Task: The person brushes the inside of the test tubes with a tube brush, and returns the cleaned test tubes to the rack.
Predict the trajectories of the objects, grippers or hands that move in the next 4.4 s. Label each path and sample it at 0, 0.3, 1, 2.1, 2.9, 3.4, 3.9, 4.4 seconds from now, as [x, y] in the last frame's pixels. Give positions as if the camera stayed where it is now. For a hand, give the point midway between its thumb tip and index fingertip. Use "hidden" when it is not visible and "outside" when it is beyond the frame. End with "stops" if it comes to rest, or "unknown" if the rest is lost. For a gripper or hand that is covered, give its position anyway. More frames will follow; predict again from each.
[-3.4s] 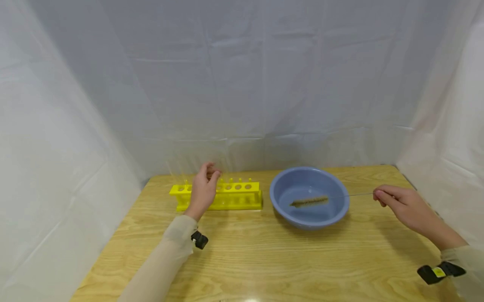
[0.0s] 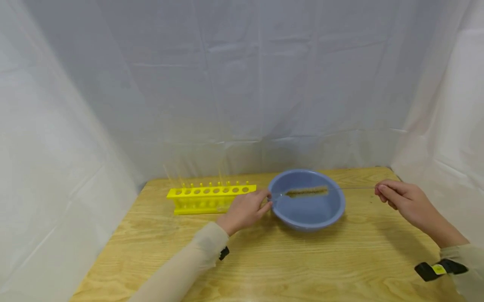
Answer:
tube brush with wire handle: [327, 190] [325, 192] [315, 194] [281, 199] [269, 203] stops
left hand: [265, 199] [268, 199] [274, 200] [278, 202] [283, 203] stops
right hand: [366, 189] [364, 190] [352, 190] [317, 197] [300, 203] [308, 205] [304, 205] [306, 202]

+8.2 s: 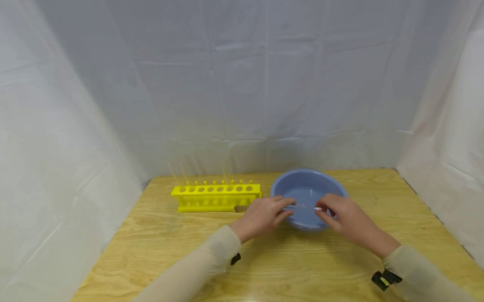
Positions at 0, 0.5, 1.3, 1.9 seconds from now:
right hand: [305, 210] [307, 210] [307, 214] [316, 213]

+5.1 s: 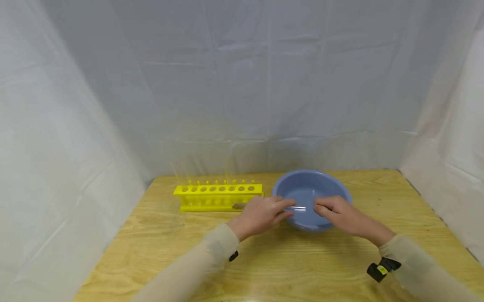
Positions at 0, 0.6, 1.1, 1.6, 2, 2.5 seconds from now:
tube brush with wire handle: [272, 206] [277, 208] [291, 205] [307, 204] [312, 201] [309, 199]
clear glass test tube: [266, 206] [269, 207] [263, 207] [255, 207] stops
left hand: [287, 207] [289, 211] [281, 207] [271, 205] [270, 204] [269, 202]
right hand: [310, 210] [318, 211] [332, 209] [348, 204] [353, 201] [348, 194]

